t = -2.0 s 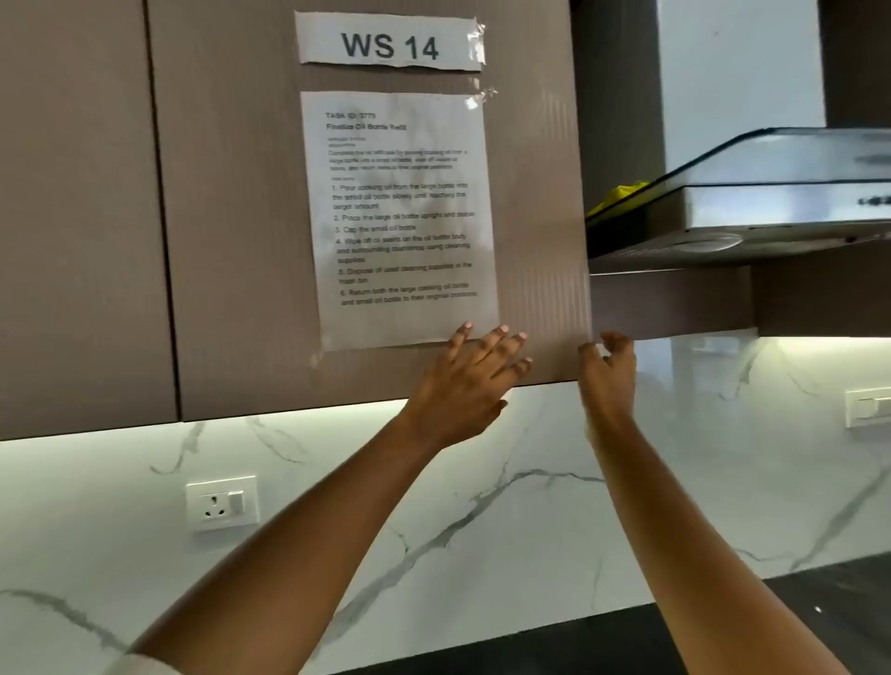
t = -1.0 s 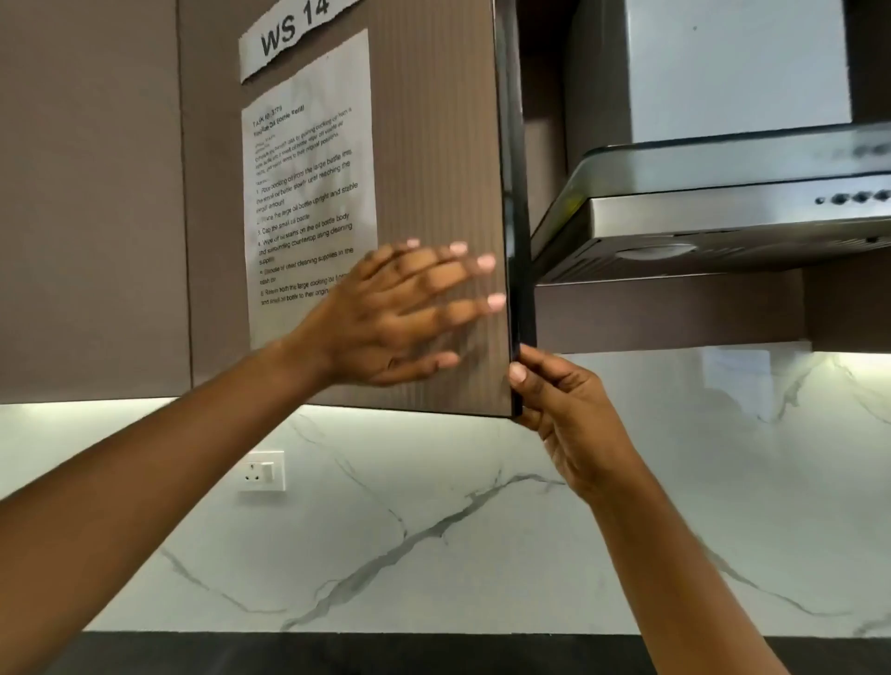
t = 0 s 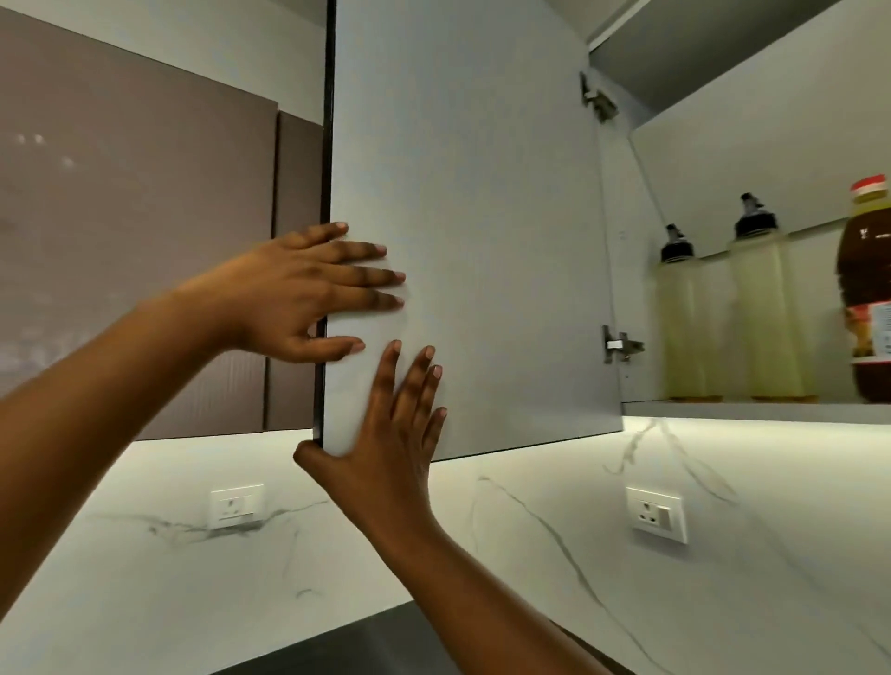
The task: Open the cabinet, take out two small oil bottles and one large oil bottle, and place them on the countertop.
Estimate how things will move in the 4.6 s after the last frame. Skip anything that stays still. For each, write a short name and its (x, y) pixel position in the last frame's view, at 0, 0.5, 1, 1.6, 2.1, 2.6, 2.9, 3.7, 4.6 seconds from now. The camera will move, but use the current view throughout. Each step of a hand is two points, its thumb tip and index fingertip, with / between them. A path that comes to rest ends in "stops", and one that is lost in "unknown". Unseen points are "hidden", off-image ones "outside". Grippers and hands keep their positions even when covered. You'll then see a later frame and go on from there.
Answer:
brown cabinet door: (471, 223) (462, 234) (522, 330) stops
small square oil bottle: (688, 328) (688, 328) (688, 328) (688, 328) (680, 325) (652, 344) (660, 511) outside outside
black spout cap: (677, 248) (677, 248) (677, 248) (677, 248) (668, 245) (637, 234) (649, 397) (672, 656) hidden
left hand: (362, 338)/(400, 294) (323, 373)/(354, 321) (482, 306)/(473, 298) (683, 334)/(664, 331) (666, 340)/(665, 339) (648, 368)/(636, 339) (654, 568)/(643, 513) outside (665, 522)/(670, 506)
right hand: (288, 432)/(400, 342) (269, 425)/(349, 371) (498, 382)/(505, 361) (689, 364)/(715, 341) (677, 343)/(711, 339) (654, 380)/(677, 359) (656, 576)/(680, 537) outside (716, 537)/(715, 521)

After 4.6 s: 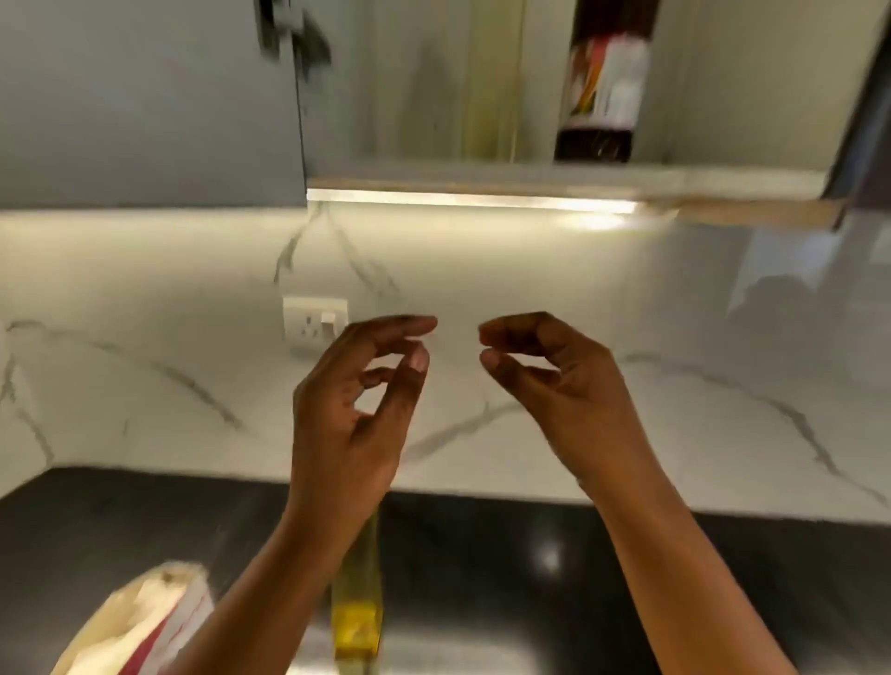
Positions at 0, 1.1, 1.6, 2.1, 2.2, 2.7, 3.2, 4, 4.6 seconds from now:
small square oil bottle: (493, 81) (495, 20) outside (486, 455) (476, 492) (441, 556) (437, 557) hidden hidden
large labeled oil bottle: (610, 63) (610, 63) (610, 63) (610, 63) (610, 63) (610, 63) (610, 63) (610, 63) (612, 41)
left hand: (425, 353)/(429, 324) (491, 23)/(477, 26) (518, 4)/outside (471, 513)/(458, 453) (459, 541)/(451, 481) (436, 589)/(421, 538) (425, 612)/(413, 579) outside (614, 8)/(594, 69)
right hand: (483, 355)/(478, 332) (494, 46)/(514, 55) (523, 49)/(529, 48) (478, 525)/(483, 466) (468, 553)/(472, 501) (441, 599)/(443, 550) (442, 602)/(457, 535) outside (583, 87)/(616, 64)

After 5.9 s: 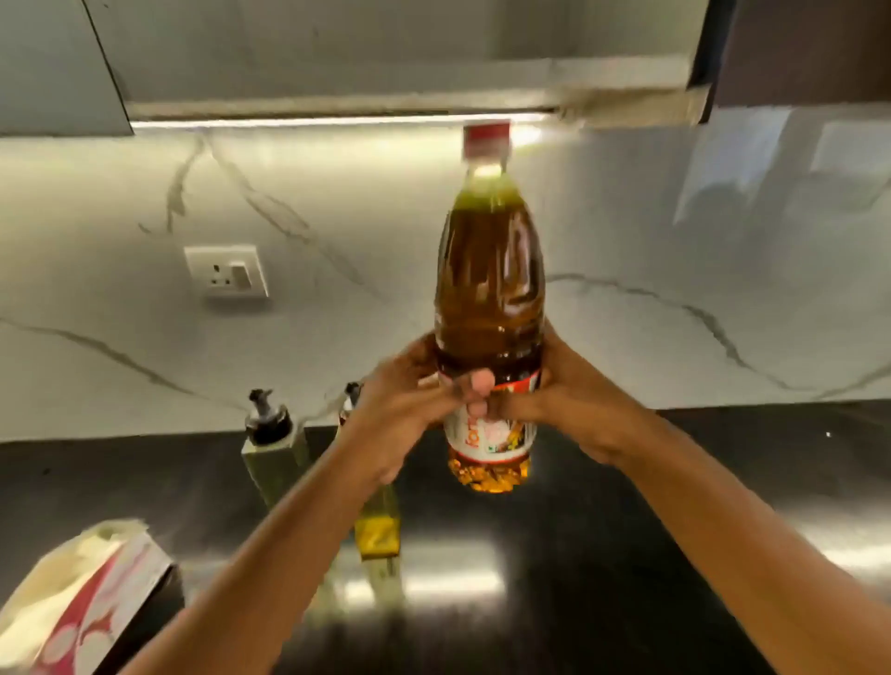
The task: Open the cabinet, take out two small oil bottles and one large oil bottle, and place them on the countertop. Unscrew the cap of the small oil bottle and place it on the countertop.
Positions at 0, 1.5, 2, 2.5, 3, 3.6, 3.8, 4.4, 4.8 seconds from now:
brown cabinet door: (53, 67) (53, 67) (53, 67) hidden hidden outside outside outside outside
large labeled oil bottle: (490, 320) (463, 472) stops
red bottle cap: (487, 135) (465, 406) stops
left hand: (490, 386)/(486, 345) (411, 520)/(423, 510) unknown
right hand: (474, 417)/(483, 322) (464, 532)/(456, 502) unknown

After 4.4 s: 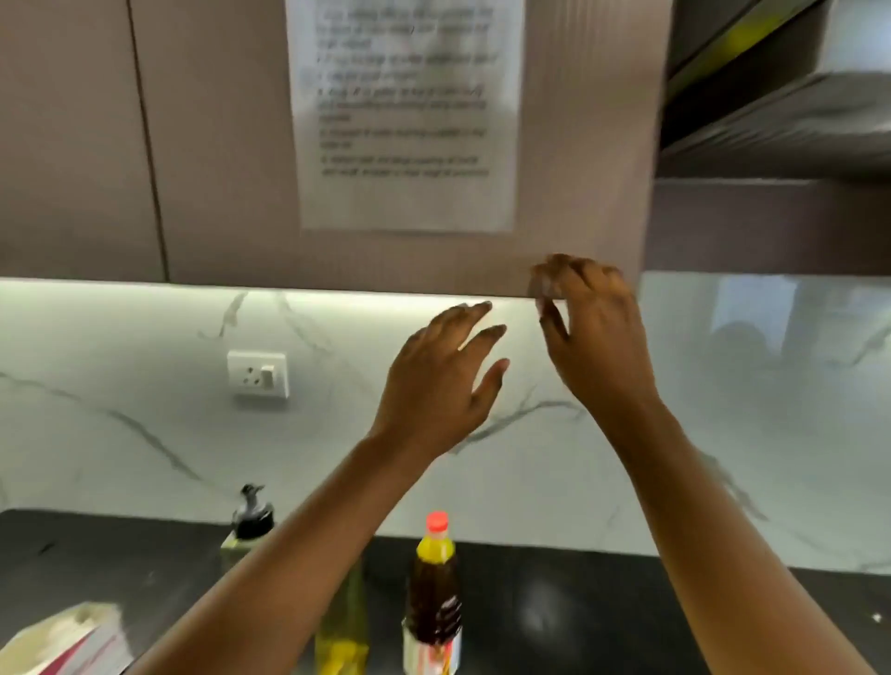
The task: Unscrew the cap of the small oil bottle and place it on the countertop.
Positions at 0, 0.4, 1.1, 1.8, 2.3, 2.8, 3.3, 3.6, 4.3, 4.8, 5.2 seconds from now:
small square oil bottle: (242, 554) (242, 554) (239, 610) outside outside outside outside stops
black spout cap: (252, 518) (252, 518) (249, 515) (225, 591) (216, 626) (236, 597) (223, 605) (229, 589) (241, 581) (238, 588) (224, 601)
left hand: (504, 359)/(499, 326) (212, 540)/(191, 498) (274, 609)/(261, 564) outside/(247, 650) outside outside/(262, 656) outside/(258, 645) stops
right hand: (540, 299)/(538, 267) (250, 524)/(256, 494) (215, 531)/(249, 496) (181, 610)/(202, 592) (172, 656)/(188, 625) (221, 634)/(227, 581) (182, 631)/(251, 553) (214, 609)/(232, 571) (241, 622)/(255, 552) (192, 638)/(232, 567) (219, 630)/(239, 583)

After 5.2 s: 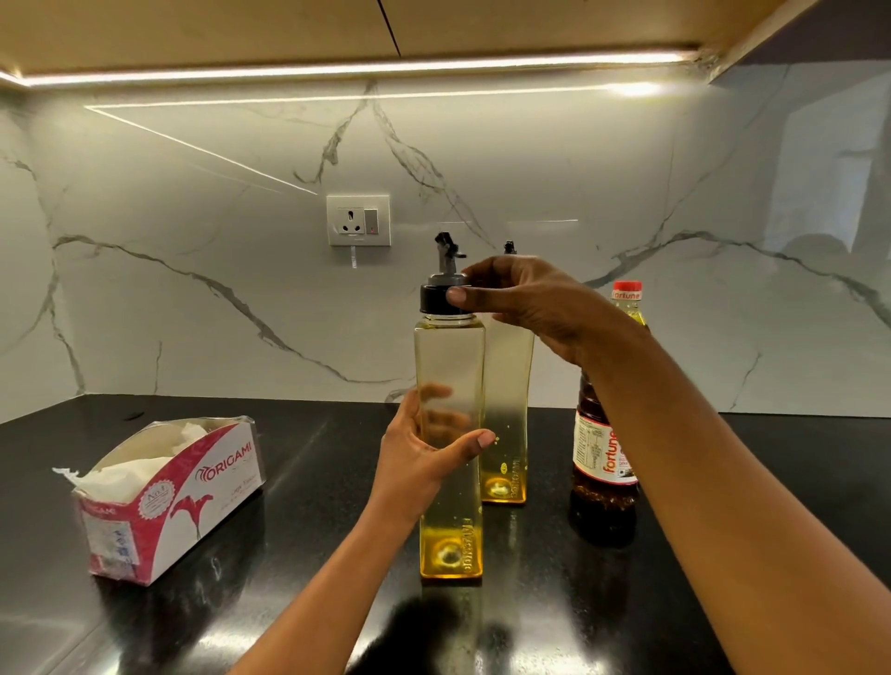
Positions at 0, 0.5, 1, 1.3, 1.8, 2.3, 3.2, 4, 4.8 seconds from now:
black spout cap: (447, 290) (448, 288) (451, 286) (450, 285) (450, 287) (452, 285) (450, 279) (452, 281) (538, 261)
right hand: (459, 298)/(453, 283) (473, 296)/(472, 282) (469, 300)/(469, 277) (411, 284)/(462, 278) (442, 277)/(462, 261) (464, 272)/(465, 270) (435, 322)/(428, 282) (404, 249)/(460, 274) (527, 285)/(509, 251)

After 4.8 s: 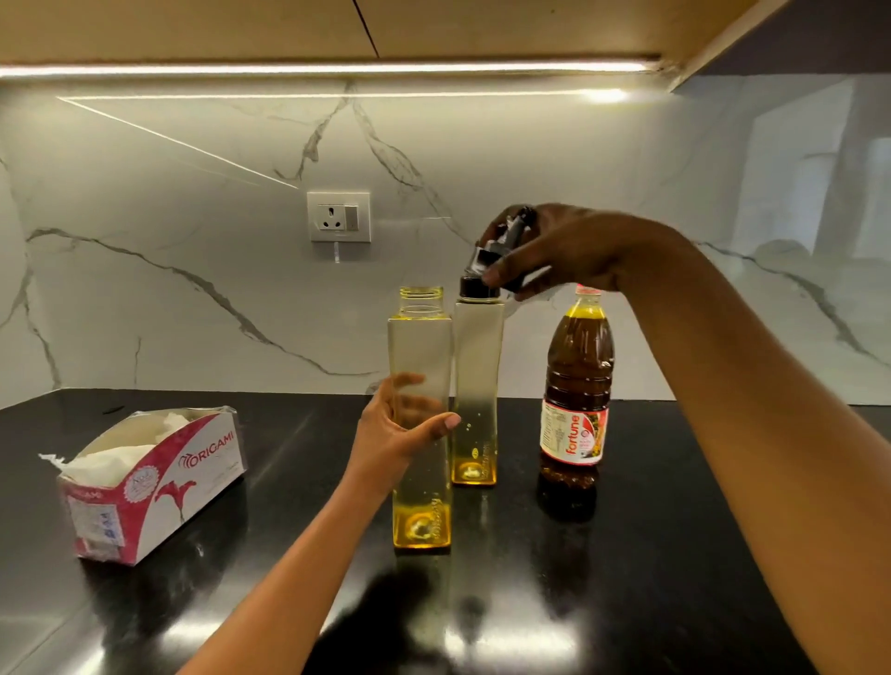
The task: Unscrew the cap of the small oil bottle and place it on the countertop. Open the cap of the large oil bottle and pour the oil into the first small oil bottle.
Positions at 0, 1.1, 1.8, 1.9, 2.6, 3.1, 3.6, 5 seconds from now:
small square oil bottle: (420, 425) (421, 422) (401, 400) stops
large labeled oil bottle: (576, 392) (576, 392) (569, 393) (568, 400) (565, 442) (550, 434) (539, 435) (541, 435)
black spout cap: (501, 259) (645, 519) stops
red bottle cap: (590, 283) (590, 283) (581, 284) (579, 287) (581, 298) (563, 296) (546, 293) (681, 573)
left hand: (457, 421)/(426, 377) (442, 414)/(419, 381) (416, 418)/(392, 377) (411, 412)/(364, 370) (587, 532)/(516, 421) (584, 534)/(536, 450) (568, 532)/(532, 452) (576, 538)/(533, 453)
right hand: (488, 281)/(476, 249) (585, 420)/(620, 372) (545, 403)/(582, 369) (543, 410)/(580, 375) (594, 339)/(590, 334) (527, 289)/(578, 292) (551, 296)/(520, 284) (666, 577)/(658, 554)

